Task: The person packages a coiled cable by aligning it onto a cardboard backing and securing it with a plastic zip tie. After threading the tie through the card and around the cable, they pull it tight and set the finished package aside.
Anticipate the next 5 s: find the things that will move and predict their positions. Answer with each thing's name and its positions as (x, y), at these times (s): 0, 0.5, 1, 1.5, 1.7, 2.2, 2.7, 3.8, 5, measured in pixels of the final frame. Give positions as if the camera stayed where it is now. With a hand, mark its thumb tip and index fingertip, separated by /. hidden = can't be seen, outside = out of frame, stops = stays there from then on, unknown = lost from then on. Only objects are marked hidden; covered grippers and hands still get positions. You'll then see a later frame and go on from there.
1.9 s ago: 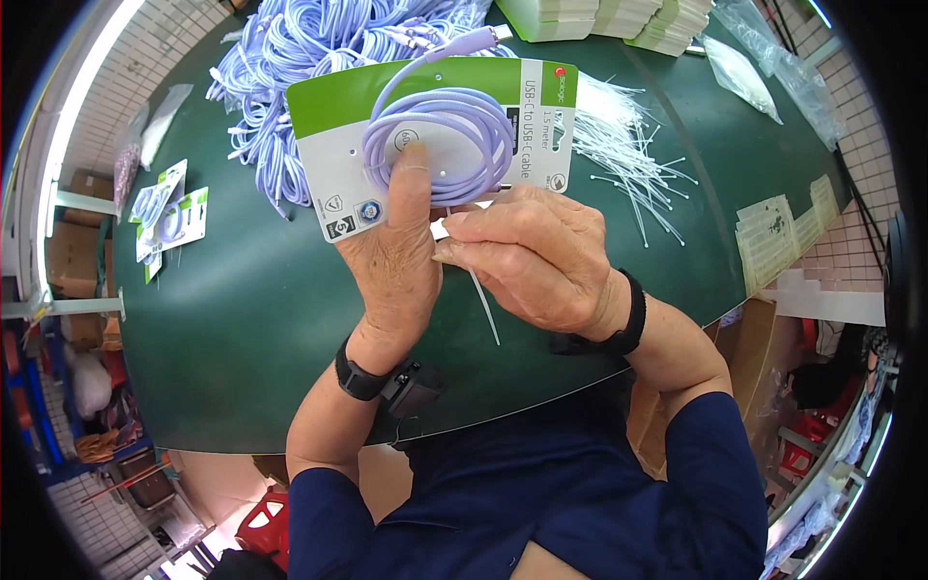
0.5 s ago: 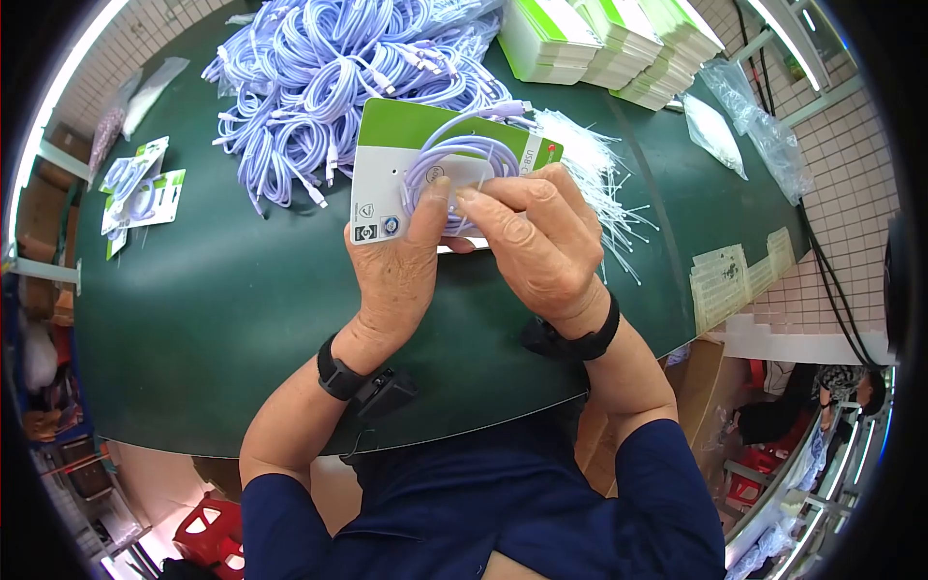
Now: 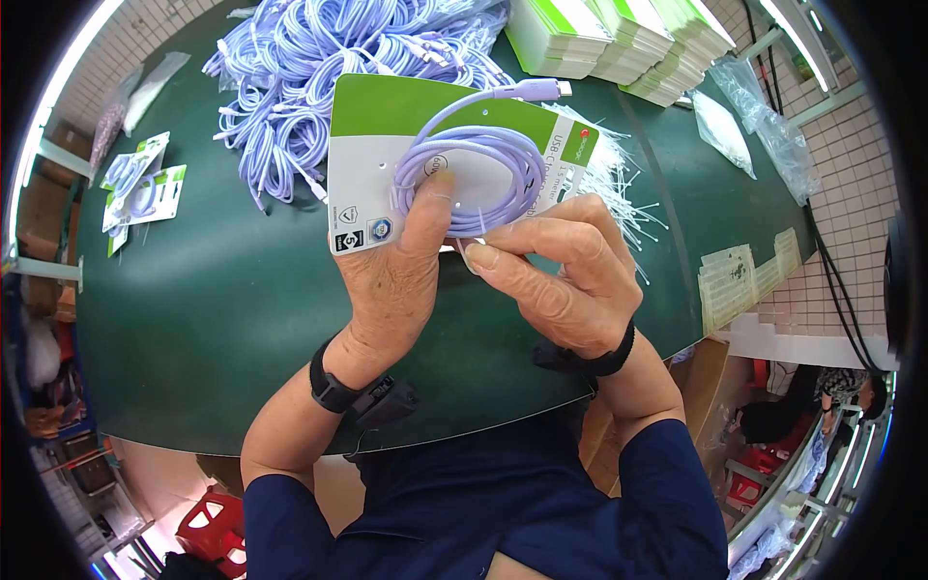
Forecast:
green and white backing card: (457, 167) (460, 168) (459, 169) (464, 169) (467, 171) (468, 170) (467, 169) (466, 170) (473, 177)
white zip tie: (464, 252) (476, 257) (483, 253) (487, 249) (488, 253) (488, 251) (486, 255) (484, 255) (478, 251)
left hand: (439, 181)/(423, 134) (439, 181)/(421, 133) (455, 177)/(441, 147) (462, 190)/(448, 157) (465, 190)/(453, 162) (466, 187)/(454, 162) (466, 184)/(455, 161) (464, 187)/(452, 164) (464, 186)/(457, 170)
right hand: (489, 262)/(474, 253) (489, 236)/(487, 234) (494, 227)/(497, 224) (493, 228)/(500, 222) (491, 229)/(495, 222) (501, 221)/(501, 219) (495, 228)/(495, 224) (499, 224)/(496, 223) (492, 234)/(484, 227)

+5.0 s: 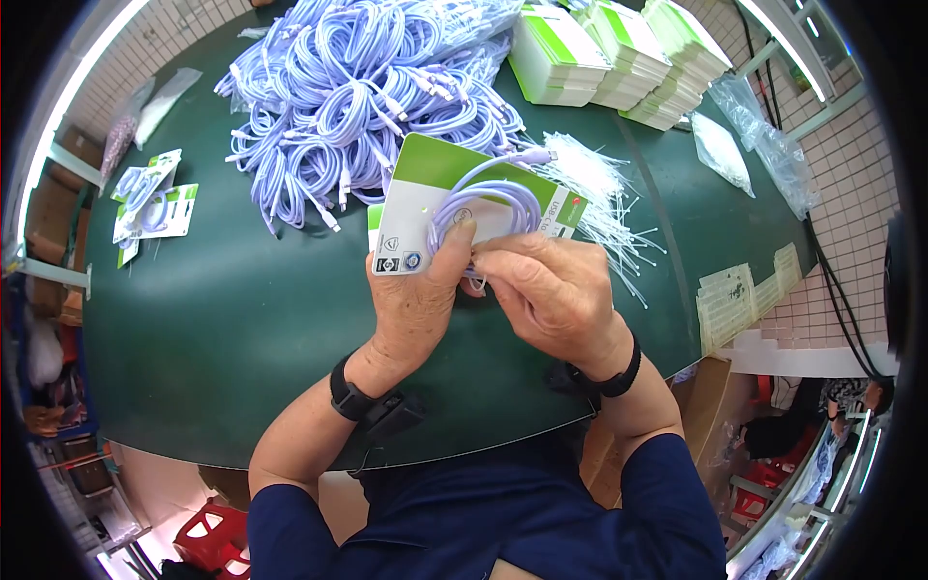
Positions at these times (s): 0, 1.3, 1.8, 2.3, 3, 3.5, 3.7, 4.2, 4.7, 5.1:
green and white backing card: (476, 213) (519, 290) (523, 284) (520, 251) (510, 320) (514, 226) (495, 207) (484, 216) (467, 311) (449, 318)
coiled purple cable: (484, 220) (520, 309) (524, 306) (522, 267) (536, 363) (518, 272) (498, 225) (484, 204) (446, 323) (438, 326)
white zip tie: (480, 283) (496, 342) (492, 337) (501, 303) (511, 266) (492, 258) (484, 255) (476, 246) (453, 351) hidden
left hand: (468, 222)/(461, 206) (491, 312)/(461, 237) (501, 309)/(469, 235) (507, 267)/(490, 226) (512, 305)/(501, 297) (504, 270)/(503, 249) (479, 230)/(484, 212) (457, 215)/(459, 201) (430, 310)/(416, 240) (427, 325)/(427, 281)
right hand: (493, 266)/(486, 261) (520, 261)/(478, 251) (524, 254)/(484, 249) (522, 262)/(498, 225) (520, 229)/(525, 234) (540, 204)/(535, 205) (585, 170)/(558, 163) (541, 195)/(535, 175) (488, 278)/(480, 247) (470, 304)/(459, 269)

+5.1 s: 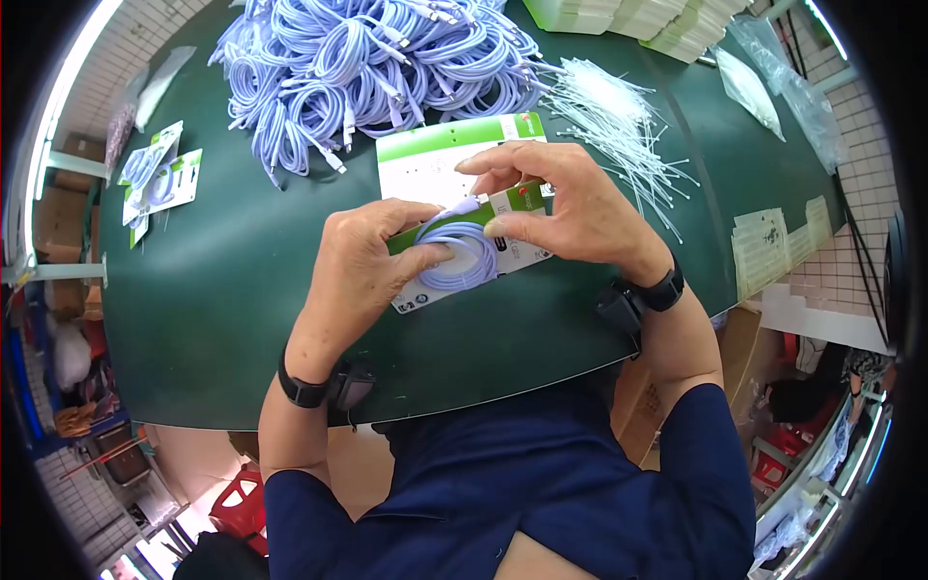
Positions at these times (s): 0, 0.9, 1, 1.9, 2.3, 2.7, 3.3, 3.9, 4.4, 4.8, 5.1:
green and white backing card: (467, 246) (448, 240) (447, 241) (458, 234) (469, 236) (490, 241) (493, 238) (508, 233) (509, 249) stops
coiled purple cable: (455, 255) (444, 250) (442, 251) (444, 251) (457, 256) (485, 255) (490, 252) (496, 248) (501, 268) stops
white zip tie: hidden hidden hidden hidden hidden hidden hidden (635, 67) (527, 126) (508, 178) (505, 182)
left hand: (444, 257)/(441, 208) (410, 256)/(415, 238) (410, 256)/(414, 237) (408, 255)/(409, 240) (424, 258)/(427, 252) (450, 259)/(453, 248) (456, 259)/(459, 249) (455, 257)/(467, 245) (465, 273)/(474, 259) (476, 277)/(477, 265) (472, 279)/(475, 267)
right hand: (489, 228)/(475, 190) (469, 233)/(470, 215) (468, 234)/(470, 217) (482, 228)/(484, 216) (608, 148)/(612, 135) (616, 156)/(620, 145) (622, 138)/(624, 138) (632, 92)/(631, 98) (522, 153)/(525, 159) (496, 206)/(503, 207) (496, 214)/(500, 215)

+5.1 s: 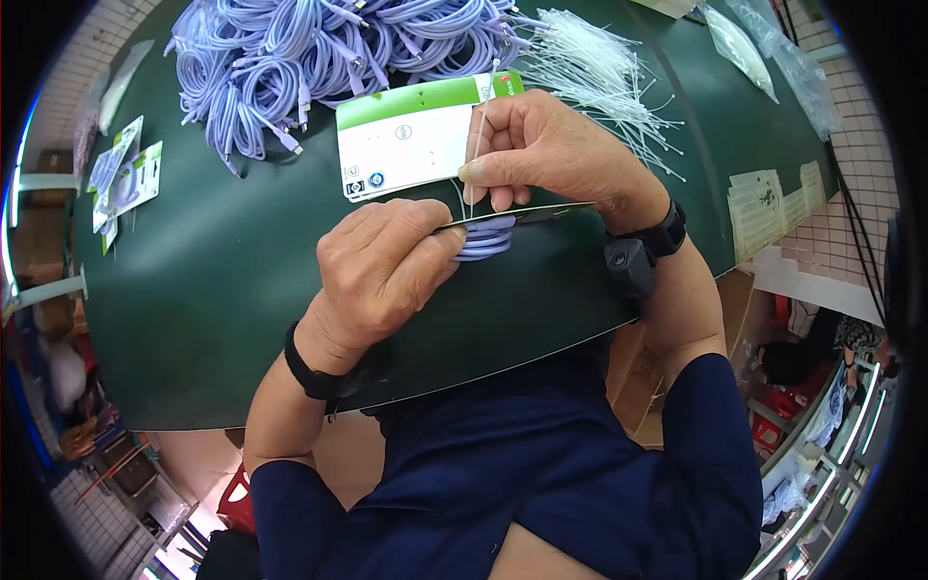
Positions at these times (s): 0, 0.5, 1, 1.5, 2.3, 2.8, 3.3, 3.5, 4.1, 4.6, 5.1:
green and white backing card: (486, 217) (489, 223) (494, 225) (498, 224) (503, 223) (504, 226) (506, 227) (506, 226) (508, 233) (485, 249) (457, 265)
coiled purple cable: (483, 238) (486, 243) (489, 245) (491, 244) (494, 242) (495, 246) (499, 248) (499, 247) (504, 251) (466, 268) (457, 265)
white zip tie: (478, 138) (480, 141) (478, 146) (476, 155) (469, 186) (470, 166) (482, 200) (486, 238) (488, 246) (435, 203) (435, 193)
right hand: (469, 174)/(474, 176) (466, 179)/(476, 183) (465, 181)/(479, 185) (467, 198)/(473, 193) (466, 195)/(461, 209) (464, 161)/(465, 189) (476, 184)/(467, 198) (480, 178)/(468, 192) (478, 211)/(467, 205) (527, 131)/(507, 110) (430, 223)/(439, 198)

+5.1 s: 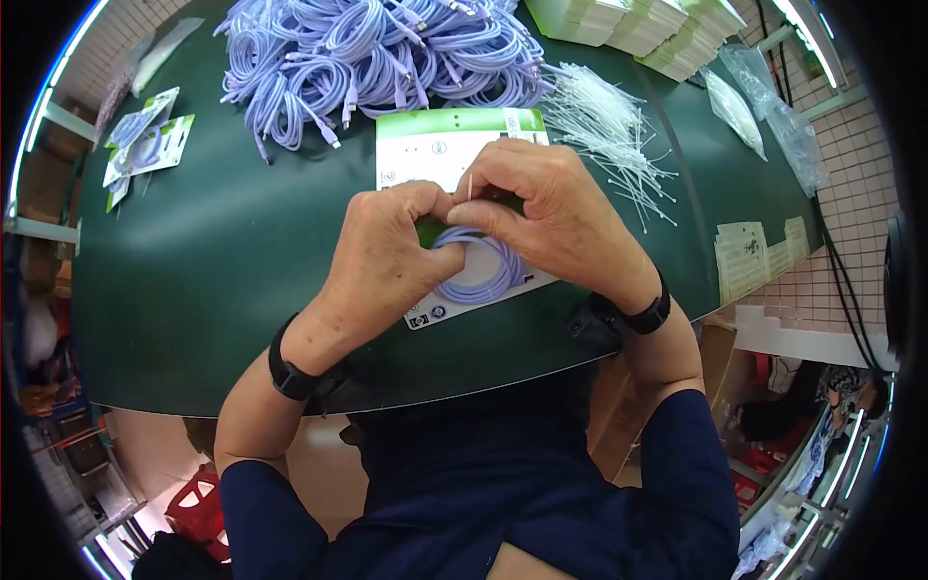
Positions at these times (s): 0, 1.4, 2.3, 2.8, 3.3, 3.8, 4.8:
green and white backing card: (476, 265) (471, 269) (485, 287) (485, 286) (484, 286) (470, 266) (453, 249)
coiled purple cable: (476, 265) (472, 262) (486, 282) (486, 283) (486, 282) (469, 267) (451, 252)
white zip tie: hidden (487, 293) (501, 313) (502, 314) (501, 313) (482, 301) (463, 284)
white zip tie: (470, 191) (471, 194) (473, 219) (475, 218) (475, 215) (465, 218) (466, 217)
left hand: (453, 245)/(454, 223) (446, 241)/(448, 226) (462, 260)/(464, 252) (464, 262)/(466, 252) (464, 262)/(466, 251) (451, 238)/(465, 223) (427, 229)/(449, 213)
right hand: (461, 217)/(473, 197) (467, 213)/(469, 198) (469, 201)/(477, 200) (471, 199)/(477, 196) (469, 198)/(480, 195) (478, 250)/(456, 226) (477, 239)/(488, 239)

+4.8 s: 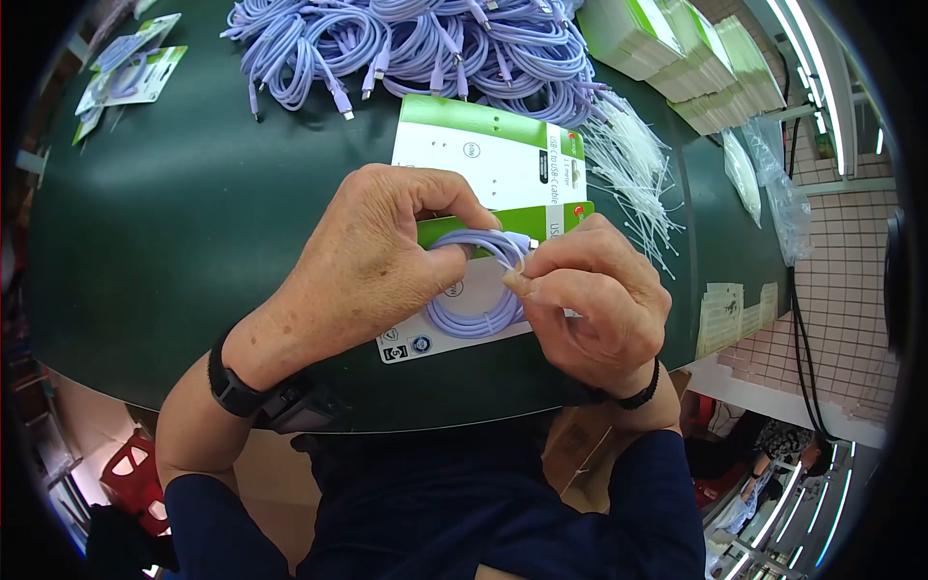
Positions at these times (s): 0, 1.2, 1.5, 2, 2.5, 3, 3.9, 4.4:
green and white backing card: (478, 281) (481, 288) (487, 300) (515, 275) (533, 283) (541, 323) (544, 285) (522, 169)
coiled purple cable: (476, 284) (475, 291) (479, 302) (487, 281) (502, 295) (512, 325) (525, 293) (500, 201)
white zip tie: (484, 325) (485, 327) (491, 328) (504, 330) (513, 347) hidden hidden (543, 217)
white zip tie: (512, 252) (504, 256) (499, 258) (490, 235) (496, 251) (522, 256) (508, 230) hidden
left hand: (452, 251)/(482, 237) (457, 260)/(481, 245) (464, 269)/(485, 255) (459, 247)/(493, 225) (466, 255)/(510, 229) (483, 300)/(547, 288) (496, 287)/(534, 259) (471, 167)/(463, 135)
right hand: (515, 279)/(539, 290) (499, 281)/(516, 290) (505, 291)/(507, 295) (641, 170)/(647, 171) (560, 276)/(520, 208) (535, 243)/(544, 228) (544, 220)/(546, 219) (566, 205)/(535, 163)

